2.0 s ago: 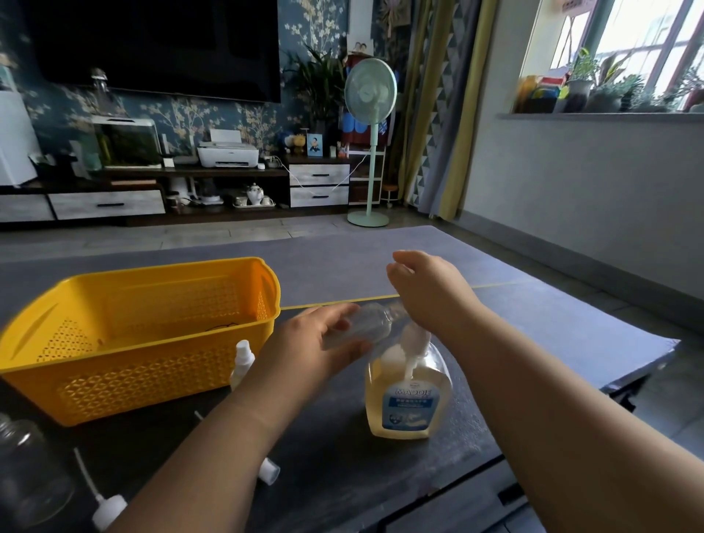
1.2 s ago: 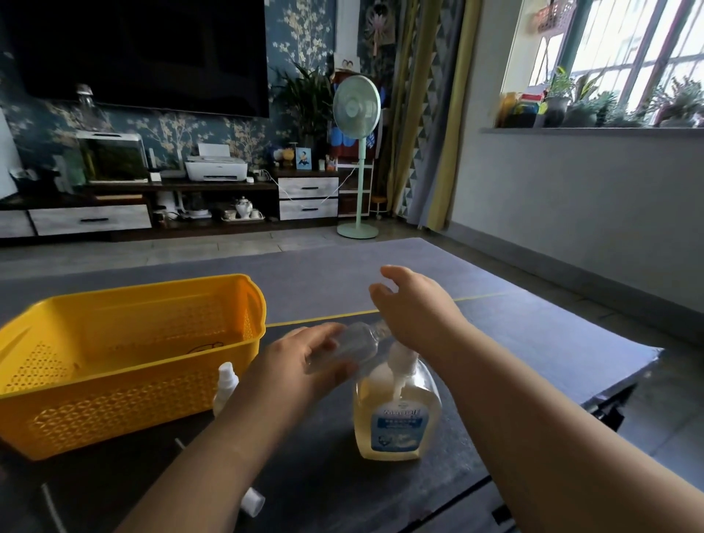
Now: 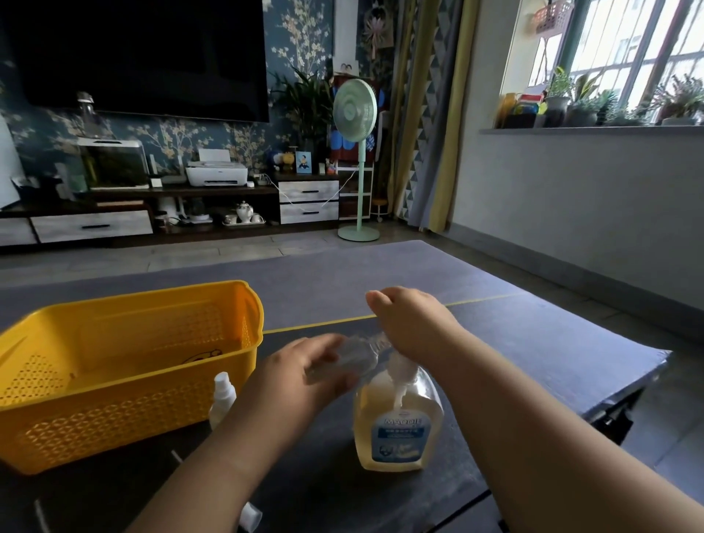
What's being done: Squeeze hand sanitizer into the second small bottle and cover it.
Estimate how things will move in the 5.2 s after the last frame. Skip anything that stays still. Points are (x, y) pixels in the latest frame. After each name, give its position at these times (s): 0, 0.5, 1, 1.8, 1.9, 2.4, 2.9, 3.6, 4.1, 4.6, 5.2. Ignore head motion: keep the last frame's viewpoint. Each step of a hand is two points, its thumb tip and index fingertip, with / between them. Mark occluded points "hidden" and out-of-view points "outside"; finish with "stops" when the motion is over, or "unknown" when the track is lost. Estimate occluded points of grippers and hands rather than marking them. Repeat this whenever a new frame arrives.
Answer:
left hand: (361, 364)/(351, 328) (358, 357)/(349, 322) (358, 369)/(349, 329) (358, 369)/(351, 330) (359, 369)/(351, 330) (357, 370)/(351, 329) (360, 363)/(353, 326) (357, 365)/(348, 324) (360, 373)/(345, 330) (349, 375)/(347, 326) (352, 370)/(338, 318)
right hand: (379, 293)/(391, 318) (379, 287)/(394, 308) (387, 307)/(392, 321) (376, 298)/(374, 317) (376, 299)/(377, 320) (376, 300)/(377, 320) (379, 287)/(381, 306) (377, 286)/(375, 299) (386, 307)/(391, 327) (388, 301)/(381, 318) (383, 296)/(392, 312)

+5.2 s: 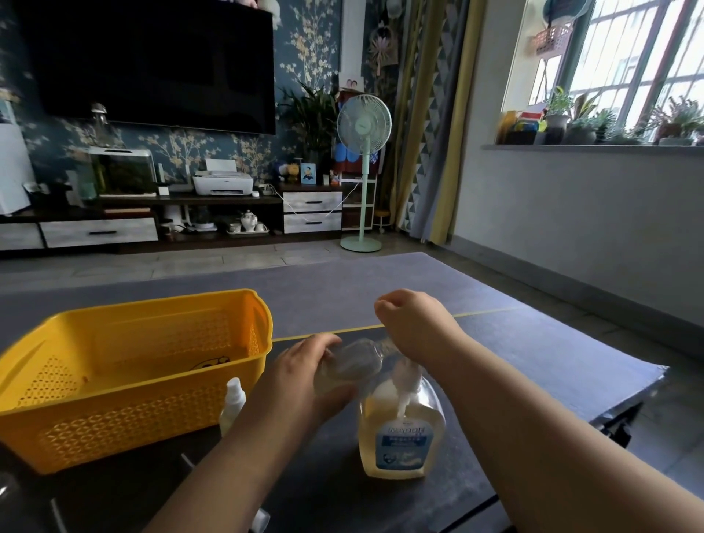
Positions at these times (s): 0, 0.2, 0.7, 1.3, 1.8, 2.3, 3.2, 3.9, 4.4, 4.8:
left hand: (359, 377)/(347, 328) (363, 376)/(353, 344) (364, 373)/(353, 335) (364, 381)/(355, 349) (363, 377)/(354, 335) (366, 376)/(354, 340) (362, 375)/(352, 334) (364, 379)/(353, 342) (362, 383)/(353, 350) (363, 375)/(355, 336)
right hand: (389, 307)/(397, 323) (393, 316)/(399, 334) (392, 306)/(392, 322) (390, 321)/(398, 339) (381, 303)/(382, 322) (390, 311)/(400, 331) (387, 307)/(393, 325) (391, 312)/(403, 329) (392, 321)/(401, 338) (390, 307)/(399, 322)

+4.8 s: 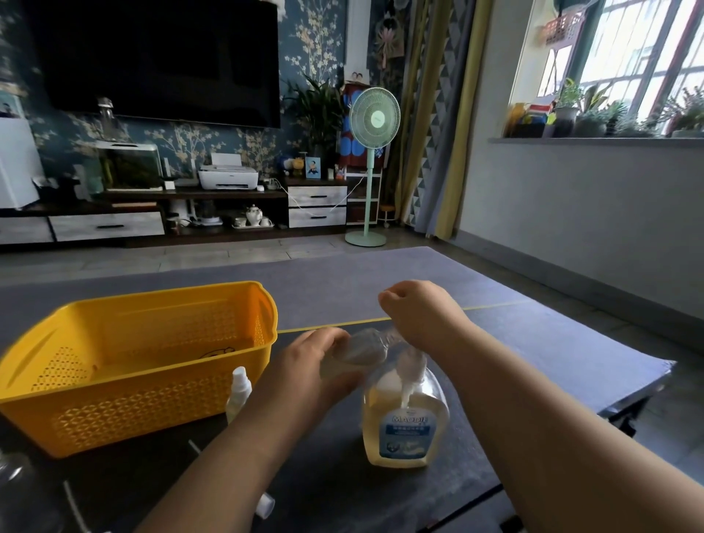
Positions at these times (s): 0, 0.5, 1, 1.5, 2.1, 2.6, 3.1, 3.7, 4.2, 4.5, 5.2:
left hand: (366, 365)/(358, 326) (370, 372)/(360, 342) (364, 369)/(359, 332) (369, 368)/(360, 336) (371, 370)/(360, 339) (367, 366)/(360, 334) (370, 367)/(359, 334) (372, 371)/(361, 345) stops
right hand: (394, 298)/(402, 313) (398, 312)/(403, 330) (386, 296)/(388, 316) (396, 305)/(404, 318) (391, 312)/(402, 333) (394, 301)/(401, 320) (391, 304)/(396, 326) (399, 319)/(396, 332) (390, 297)/(391, 316) (394, 315)/(398, 332) (394, 313)/(399, 333)

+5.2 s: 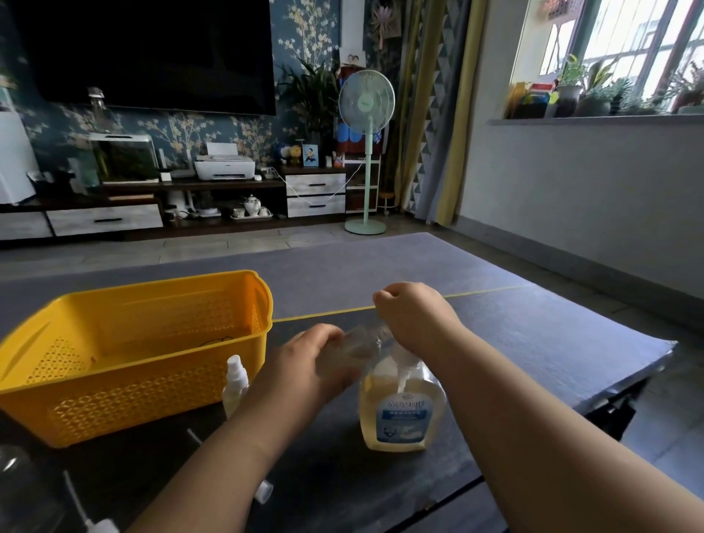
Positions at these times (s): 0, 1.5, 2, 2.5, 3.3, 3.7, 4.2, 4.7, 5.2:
small clear plastic bottle: (350, 351) (349, 348) (350, 344) (349, 352) (350, 351) (348, 343) (352, 350) (335, 342) (152, 413)
left hand: (361, 362)/(353, 327) (364, 355)/(355, 324) (361, 358)/(353, 322) (365, 362)/(355, 329) (363, 358)/(354, 326) (360, 350)/(353, 316) (363, 361)/(356, 331) (348, 360)/(333, 334) (178, 427)/(158, 403)
right hand: (390, 298)/(395, 318) (379, 287)/(383, 310) (384, 287)/(389, 306) (383, 298)/(383, 319) (388, 300)/(385, 317) (385, 288)/(386, 309) (387, 296)/(385, 311) (364, 253)/(362, 279) (255, 407)/(224, 406)

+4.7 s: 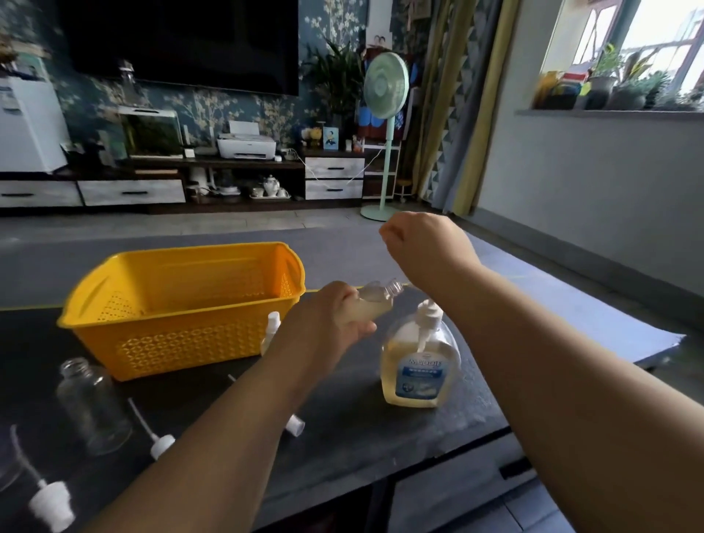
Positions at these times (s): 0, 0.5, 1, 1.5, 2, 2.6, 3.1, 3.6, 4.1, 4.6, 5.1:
small clear plastic bottle: (364, 304) (214, 347) (198, 360) (196, 365) (198, 364) (209, 359) (211, 358) (212, 361) (210, 358) (205, 359) (211, 360)
white spray cap with tube: (293, 424) (293, 424) (264, 424) (273, 260) (247, 275) (230, 315) (227, 306) (233, 312) (223, 311) stops
left hand: (376, 320)/(362, 298) (232, 362)/(215, 342) (208, 374)/(196, 354) (206, 376)/(195, 359) (210, 376)/(199, 359) (220, 367)/(211, 359) (222, 358)/(216, 362) (224, 368)/(212, 360) (224, 366)/(216, 361) (219, 362)/(210, 354) (225, 367)/(212, 357)
right hand: (395, 227)/(391, 250) (294, 354)/(267, 351) (283, 429)/(243, 408) (267, 262)/(261, 267) (243, 274)/(240, 281) (216, 313)/(228, 326) (203, 305)/(228, 281) (199, 315)/(229, 323) (188, 317)/(215, 326) (209, 318)/(215, 308) (188, 317)/(214, 320)

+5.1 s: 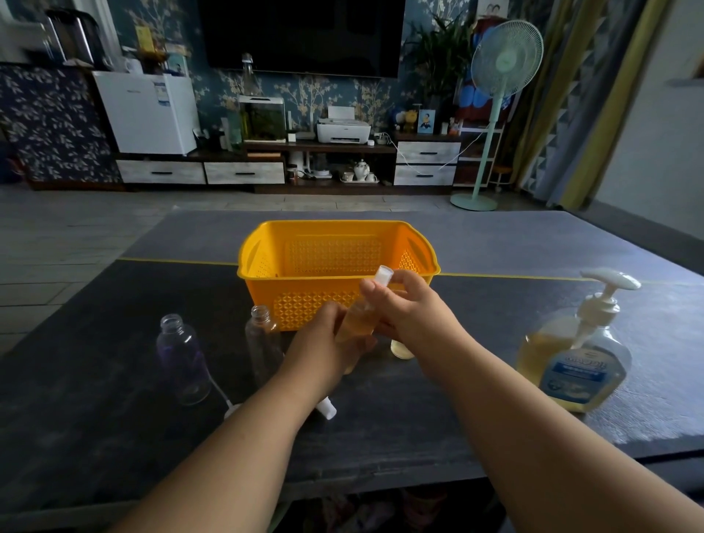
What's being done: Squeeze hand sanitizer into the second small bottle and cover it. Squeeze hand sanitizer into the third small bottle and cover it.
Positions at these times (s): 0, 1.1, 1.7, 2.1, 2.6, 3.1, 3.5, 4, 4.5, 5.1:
white spray cap with tube: (382, 278) (362, 277) (367, 281) stops
small clear plastic bottle: (264, 344) (264, 344) (264, 344) (263, 337) (474, 288) (544, 290) (549, 285) (551, 284) (546, 294) (541, 293)
left hand: (376, 331)/(362, 320) (377, 318)/(381, 319) (332, 302)/(322, 277) (291, 341)/(249, 311) (489, 297)/(476, 248) (561, 298)/(540, 266) (573, 296)/(545, 253) (563, 295)/(552, 249) (552, 302)/(547, 248) (546, 304)/(538, 262)
right hand: (355, 279)/(365, 286) (374, 276)/(362, 264) (392, 277)/(386, 263) (390, 289)/(385, 277) (548, 203)/(528, 198) (573, 256)/(567, 275) (564, 263)/(555, 254) (568, 276)/(554, 266) (573, 281)/(554, 268) (568, 279)/(553, 268)

